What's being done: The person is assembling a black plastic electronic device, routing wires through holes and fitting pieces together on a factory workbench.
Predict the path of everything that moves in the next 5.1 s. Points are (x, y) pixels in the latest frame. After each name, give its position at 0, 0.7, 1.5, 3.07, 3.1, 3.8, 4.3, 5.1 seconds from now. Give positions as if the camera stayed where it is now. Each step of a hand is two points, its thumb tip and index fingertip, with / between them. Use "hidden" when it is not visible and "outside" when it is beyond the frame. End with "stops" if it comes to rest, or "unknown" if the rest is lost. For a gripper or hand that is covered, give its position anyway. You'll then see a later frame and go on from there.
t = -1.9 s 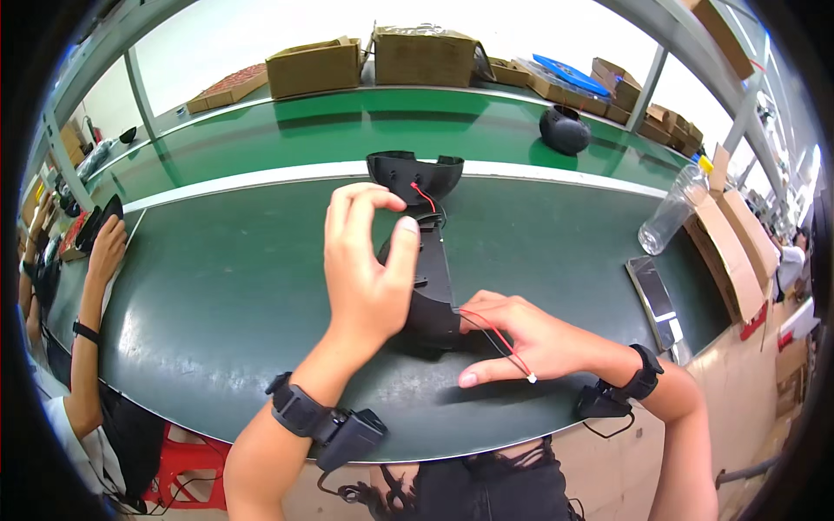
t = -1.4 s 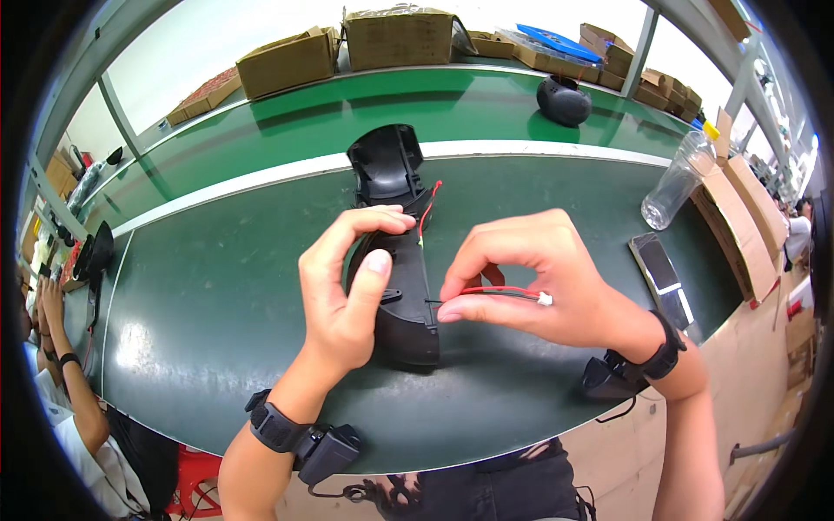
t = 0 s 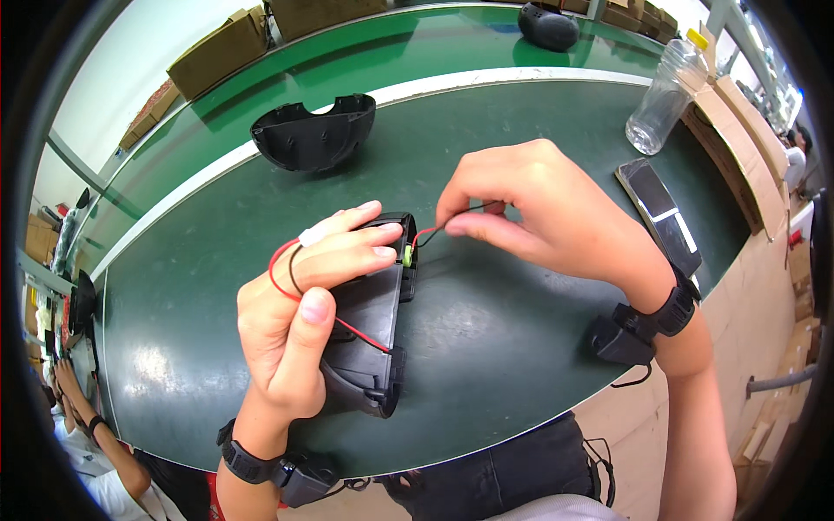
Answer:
black shell half with speaker and wires: (367, 319) (381, 312) (381, 338) (414, 341) (414, 341) (413, 340) (415, 346) (380, 325)
left hand: (327, 295)/(385, 262) (295, 272)/(358, 245) (280, 320)/(373, 294) (389, 348)/(414, 311) (387, 347)/(414, 309) (359, 351)/(402, 301) (364, 354)/(402, 315) (311, 292)/(366, 278)
right hand: (459, 235)/(457, 222) (452, 242)/(467, 238) (442, 218)/(438, 243) (454, 281)/(406, 239) (452, 280)/(405, 239) (442, 280)/(397, 235) (444, 276)/(401, 234) (343, 119)/(367, 83)

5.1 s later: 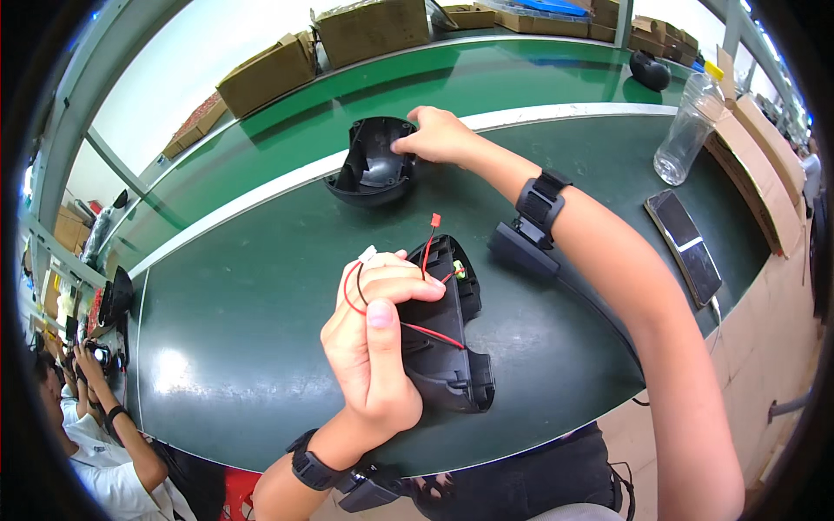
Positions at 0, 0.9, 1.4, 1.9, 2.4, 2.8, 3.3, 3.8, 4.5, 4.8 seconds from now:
black shell half with speaker and wires: (443, 332) (408, 314) (406, 325) (406, 319) (401, 316) (423, 330) (422, 322) (425, 320) (404, 315) (408, 316)
empty black shell half: (374, 163) (475, 295) (475, 298) (470, 290) (467, 291) (478, 297) (463, 302) stops
left hand: (388, 303)/(431, 294) (357, 266)/(394, 265) (369, 276)/(398, 281) (362, 292)/(407, 288) (354, 293)/(402, 288) (393, 301)/(422, 279) (362, 315)/(408, 218) (377, 292)/(416, 223) (356, 300)/(400, 210) (357, 295)/(401, 214)
right hand: (395, 152)/(415, 119) (522, 335)/(507, 215) (544, 377)/(506, 196) (522, 383)/(495, 200) (517, 392)/(490, 204) (511, 394)/(486, 211) (505, 390)/(476, 214) (511, 402)/(480, 212) unknown

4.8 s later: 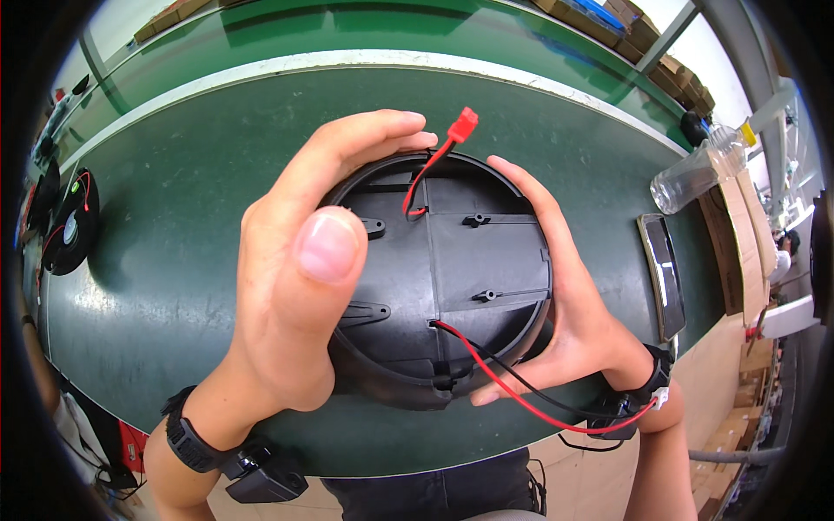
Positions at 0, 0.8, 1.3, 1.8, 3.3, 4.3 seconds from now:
black shell half with speaker and wires: (394, 280) (396, 286) (401, 288) (399, 288) (349, 213) (308, 249)
empty black shell half: (490, 271) (493, 277) (493, 275) (495, 277) (449, 193) (372, 131)
left hand: (333, 226)/(405, 122) (352, 227)/(410, 111) (367, 233)/(413, 119) (364, 202)/(431, 134) (305, 109)/(355, 84) (254, 139)/(344, 114)

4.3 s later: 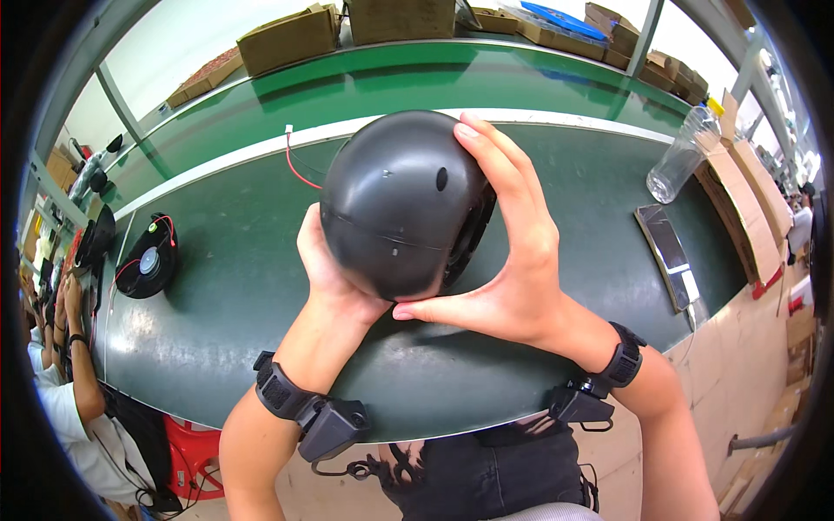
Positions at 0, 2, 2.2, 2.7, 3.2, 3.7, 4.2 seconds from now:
black shell half with speaker and wires: (380, 260) (439, 280) (455, 286) (460, 300) (453, 250) (349, 234) (388, 143)
empty black shell half: (414, 180) (432, 201) (440, 207) (443, 216) (460, 182) (368, 181) (393, 102)
left hand: (328, 192)/(390, 170) (351, 177)/(420, 164) (359, 203)/(409, 163) (366, 231)/(406, 171) (336, 180)/(390, 156) (296, 188)/(337, 167) (299, 197)/(329, 177)
right hand: (409, 297)/(463, 126) (520, 253)/(466, 150) (545, 201)/(472, 156) (535, 220)/(485, 167) (513, 160)/(472, 151) (432, 158)/(409, 156) (440, 77)/(419, 82)

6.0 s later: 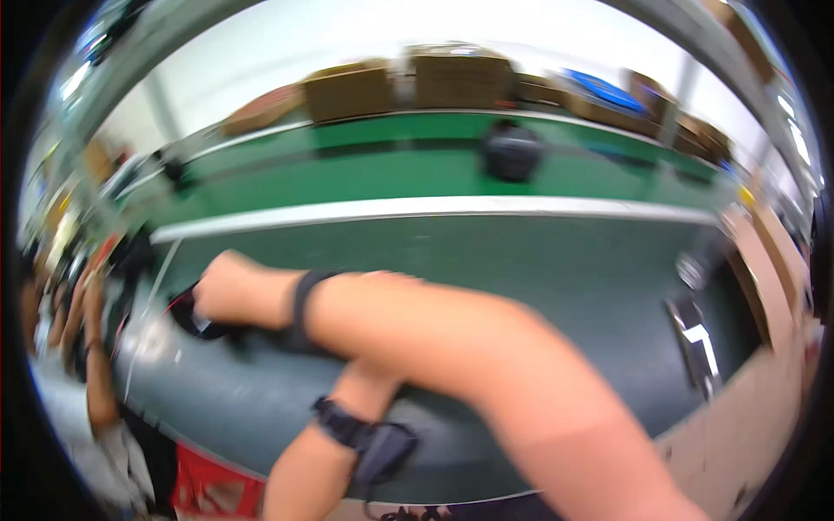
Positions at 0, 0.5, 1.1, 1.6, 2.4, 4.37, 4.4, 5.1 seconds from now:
black shell half with speaker and wires: (198, 313) (322, 241) (459, 300) (484, 313) (512, 361) (538, 369) (540, 372) (543, 384)
left hand: (403, 303)/(412, 283) (349, 251)/(376, 247) (419, 269)/(446, 244) (452, 299)/(457, 246) (504, 336)/(496, 281) (521, 354)/(532, 345) (527, 359)/(537, 347) (541, 375)/(549, 363)
right hand: (218, 307)/(222, 309) (367, 232)/(361, 230) (491, 336)/(488, 320) (495, 394)/(494, 391) (528, 330)/(529, 323) (560, 343)/(572, 334) (559, 347)/(572, 338) (568, 366)/(539, 309)

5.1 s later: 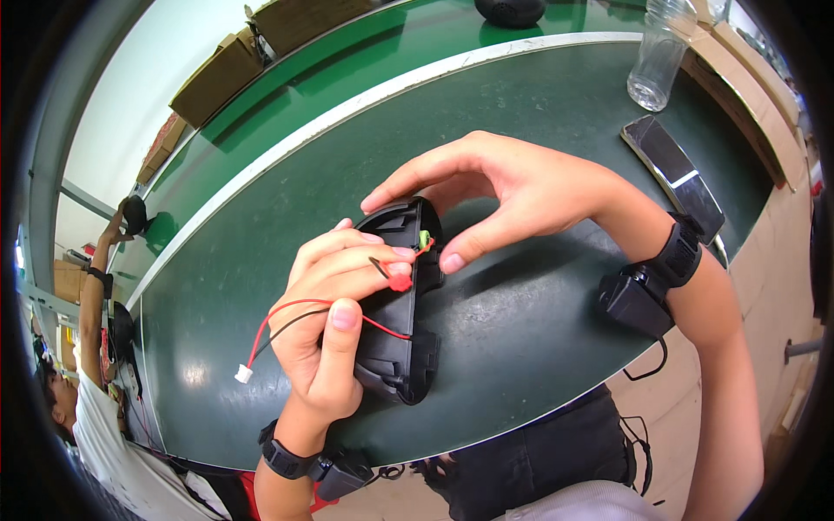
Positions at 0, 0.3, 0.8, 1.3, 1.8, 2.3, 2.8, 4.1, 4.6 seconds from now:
empty black shell half: (134, 215) (134, 215) (134, 215) (134, 215) (134, 215) (134, 215) (134, 215) (138, 266) hidden
left hand: (359, 305)/(402, 275) (369, 314)/(408, 266) (373, 311)/(415, 273) (366, 304)/(405, 269) (359, 297)/(397, 257) (369, 287)/(413, 260) (366, 278)/(407, 261) (242, 250)/(229, 247) unknown
right hand: (444, 269)/(374, 205) (435, 258)/(388, 215) (433, 252)/(385, 220) (429, 230)/(389, 195) (417, 243)/(383, 202) (420, 247)/(388, 204) (425, 240)/(389, 196) (165, 282)/(158, 275) unknown

